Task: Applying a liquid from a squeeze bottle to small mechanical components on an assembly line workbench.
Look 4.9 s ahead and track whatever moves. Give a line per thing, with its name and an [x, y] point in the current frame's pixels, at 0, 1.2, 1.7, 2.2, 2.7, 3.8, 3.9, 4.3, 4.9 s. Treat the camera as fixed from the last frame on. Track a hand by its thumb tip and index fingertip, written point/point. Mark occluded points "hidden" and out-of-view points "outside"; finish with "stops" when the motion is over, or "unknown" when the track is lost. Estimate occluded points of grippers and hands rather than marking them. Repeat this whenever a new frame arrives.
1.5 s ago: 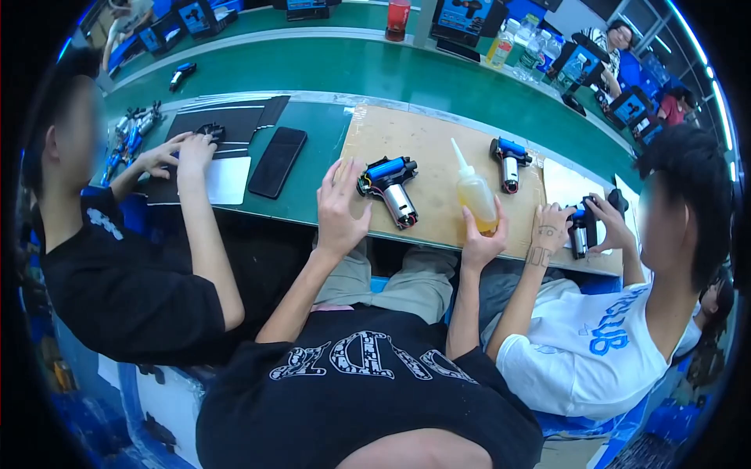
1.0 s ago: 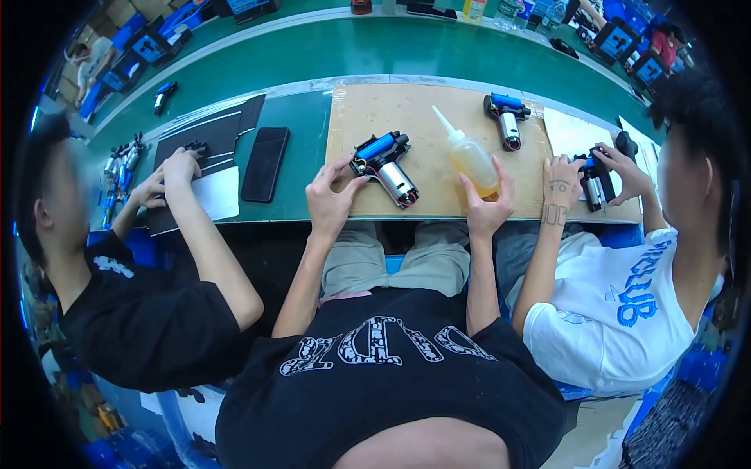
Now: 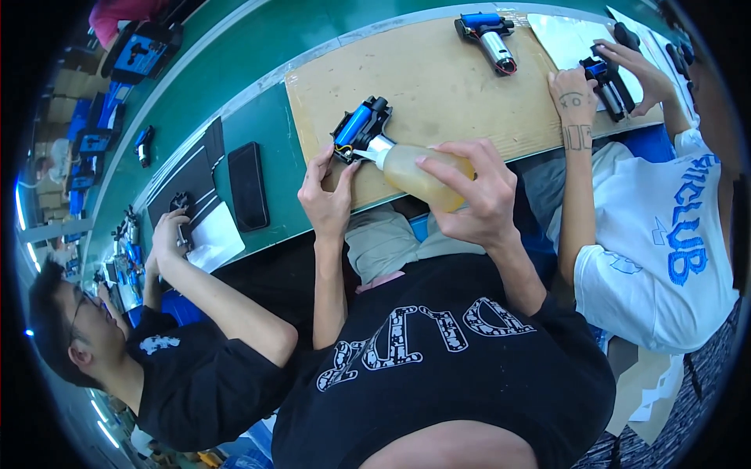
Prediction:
squeeze bottle of yellow liquid: [422, 174] [424, 169] [400, 160] [423, 158] [429, 134] [488, 130] [512, 125] [489, 115] [487, 108]
motor assembly with blue battery: [366, 131] [364, 133] [365, 128] [364, 129] [370, 141] [454, 39] [466, 40] stops
motor assembly with blue battery: [143, 145] [143, 145] [143, 145] [143, 145] [143, 145] [143, 145] [143, 145] [242, 46] [317, 87]
left hand: [356, 164]/[333, 147] [353, 165]/[330, 146] [356, 163]/[337, 137] [355, 163]/[336, 137] [350, 165]/[332, 136] [463, 69]/[468, 64] [483, 64]/[500, 50] [257, 50]/[229, 49] [325, 110]/[305, 91]
right hand: [444, 191]/[423, 161] [445, 193]/[427, 160] [425, 180]/[395, 148] [442, 183]/[431, 151] [432, 156]/[450, 120] [474, 159]/[521, 128] [492, 148]/[543, 124] [484, 136]/[516, 111] [482, 125]/[513, 103]

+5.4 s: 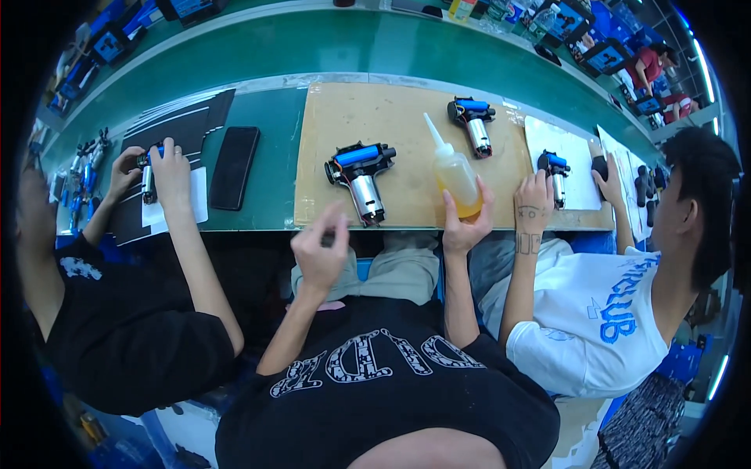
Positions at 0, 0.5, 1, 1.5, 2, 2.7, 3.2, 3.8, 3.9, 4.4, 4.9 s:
squeeze bottle of yellow liquid: [456, 179] [459, 168] [442, 178] [437, 175] [437, 175] [437, 175] [437, 189] [425, 237] [420, 233] [417, 242] [419, 242]
motor assembly with blue battery: [360, 177] [362, 179] [373, 183] [367, 172] [367, 171] [369, 181] [376, 184] stops
left hand: [344, 230]/[334, 201] [337, 188]/[332, 161] [347, 195]/[339, 172] [348, 196]/[339, 173] [349, 197]/[338, 174] [343, 196]/[340, 167] [342, 198]/[332, 181] [321, 159]/[318, 150] [316, 155]/[314, 149] [313, 156]/[319, 147] [333, 189]/[334, 173]
right hand: [447, 192]/[478, 178] [475, 176]/[456, 163] [425, 190]/[453, 165] [355, 181]/[356, 173] [359, 187]/[356, 178] [416, 204]/[433, 188] [426, 212]/[454, 183] [423, 255]/[434, 225] [418, 254]/[427, 223] [413, 258]/[424, 231] [414, 260]/[427, 232]

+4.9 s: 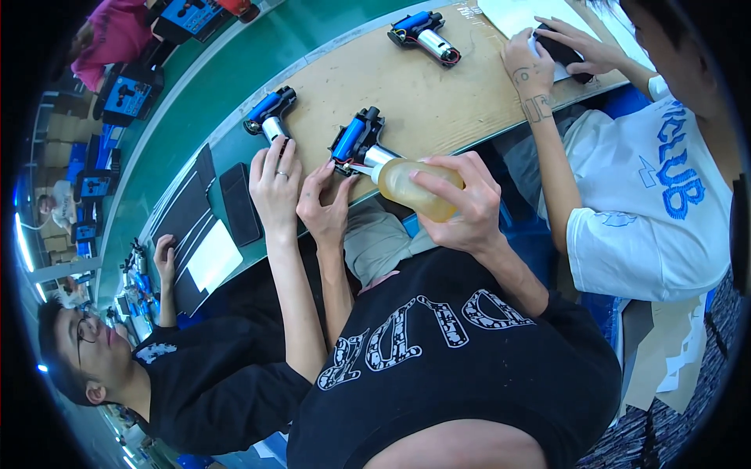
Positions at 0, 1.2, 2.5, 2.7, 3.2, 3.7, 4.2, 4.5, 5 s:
squeeze bottle of yellow liquid: [418, 188] [421, 176] [424, 141] [432, 136] [461, 131] [536, 131] [503, 123] [453, 110] [422, 108]
motor assembly with blue battery: [361, 144] [362, 141] [363, 144] [363, 144] [384, 106] [480, 36] [454, 36] stops
motor assembly with blue battery: [270, 116] [270, 116] [270, 116] [270, 116] [270, 116] [270, 116] [270, 116] [277, 119] [342, 139]
left hand: [331, 174]/[322, 160] [354, 176]/[333, 159] [353, 179]/[336, 151] [377, 184]/[393, 150] [402, 147]/[415, 129] [494, 71]/[493, 71] [395, 82]/[387, 46] [306, 134]/[276, 125] [404, 190]/[383, 159]
right hand: [426, 205]/[415, 176] [431, 196]/[423, 163] [430, 162]/[442, 125] [435, 151]/[452, 116] [463, 145]/[475, 115] [535, 153]/[559, 123] [507, 139]/[519, 112] [458, 130]/[468, 95] [420, 129]/[429, 84]

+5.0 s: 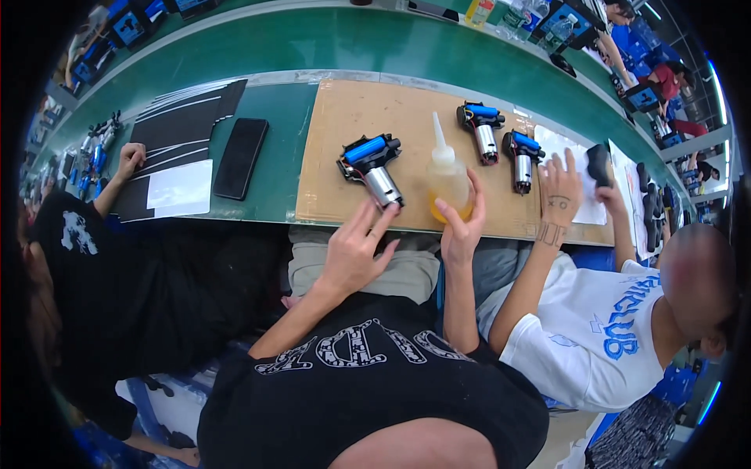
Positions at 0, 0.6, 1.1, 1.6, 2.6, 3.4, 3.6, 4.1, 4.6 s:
squeeze bottle of yellow liquid: [448, 184] [445, 190] [443, 195] [429, 213] [410, 215] [418, 220] [420, 217] [406, 207] [419, 210]
left hand: [391, 241]/[393, 206] [349, 190]/[336, 166] [349, 194]/[337, 175] [352, 190]/[340, 170] [346, 192]/[334, 172] [347, 191]/[333, 171] [349, 190]/[337, 163] [354, 193]/[349, 165] [351, 192]/[346, 165]
right hand: [438, 200]/[466, 169] [426, 205]/[458, 178] [427, 219]/[477, 197] [424, 233]/[453, 197] [419, 238]/[411, 206] [423, 239]/[424, 207] [423, 238]/[428, 204] [414, 230]/[402, 194] [421, 233]/[430, 200]

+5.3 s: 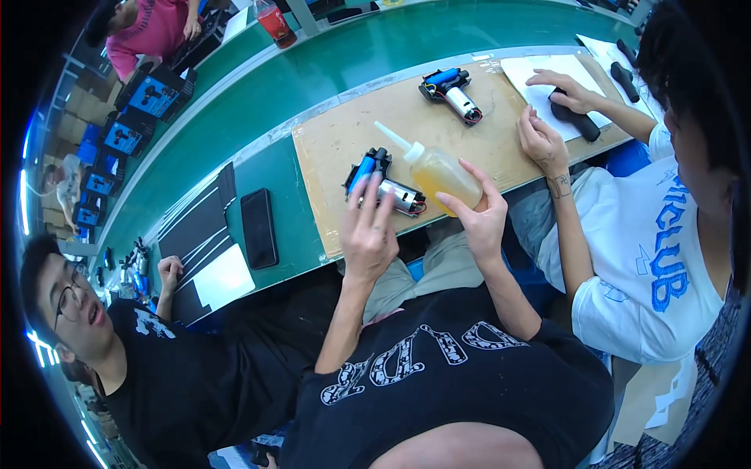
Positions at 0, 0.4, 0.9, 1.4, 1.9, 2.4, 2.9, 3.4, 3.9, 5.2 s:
squeeze bottle of yellow liquid: [442, 178] [449, 181] [503, 179] [481, 168] [382, 118] [375, 108] [372, 114] [376, 114] [360, 108] [370, 123]
motor assembly with blue battery: [380, 183] [372, 171] [496, 82] stops
left hand: [383, 216]/[390, 187] [388, 201]/[400, 186] [498, 106]/[511, 106] [433, 132]/[444, 111] [376, 205]/[378, 190] [383, 204]/[387, 196] [380, 203]/[384, 195] [344, 199]/[340, 190] [232, 198]/[236, 200] [216, 279]/[215, 279]
right hand: [439, 199]/[457, 162] [446, 209]/[467, 165] [494, 207]/[521, 166] [474, 192]/[483, 154] [371, 143]/[383, 101] [364, 135]/[371, 93] [367, 142]/[365, 100] [367, 138]/[365, 94] [354, 135]/[352, 93] [363, 148]/[361, 107]

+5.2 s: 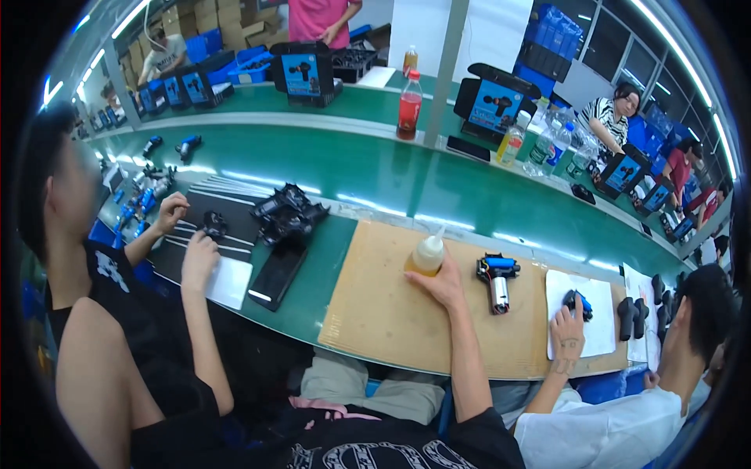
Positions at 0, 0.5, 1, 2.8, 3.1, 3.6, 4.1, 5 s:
squeeze bottle of yellow liquid: [426, 257] [424, 250] [429, 249] [439, 246] [432, 244] [429, 253] stops
left hand: [208, 261]/[207, 260] [223, 249]/[225, 248] [190, 247]/[201, 242] [444, 262]/[434, 230] [443, 258]/[434, 224] [440, 270]/[430, 232] [435, 273]/[425, 237] [437, 271]/[425, 236]
right hand: [407, 273]/[428, 238] [406, 270]/[426, 237] [409, 266]/[430, 232] [426, 257]/[441, 235] [411, 264]/[438, 231] [408, 267]/[440, 237] stops

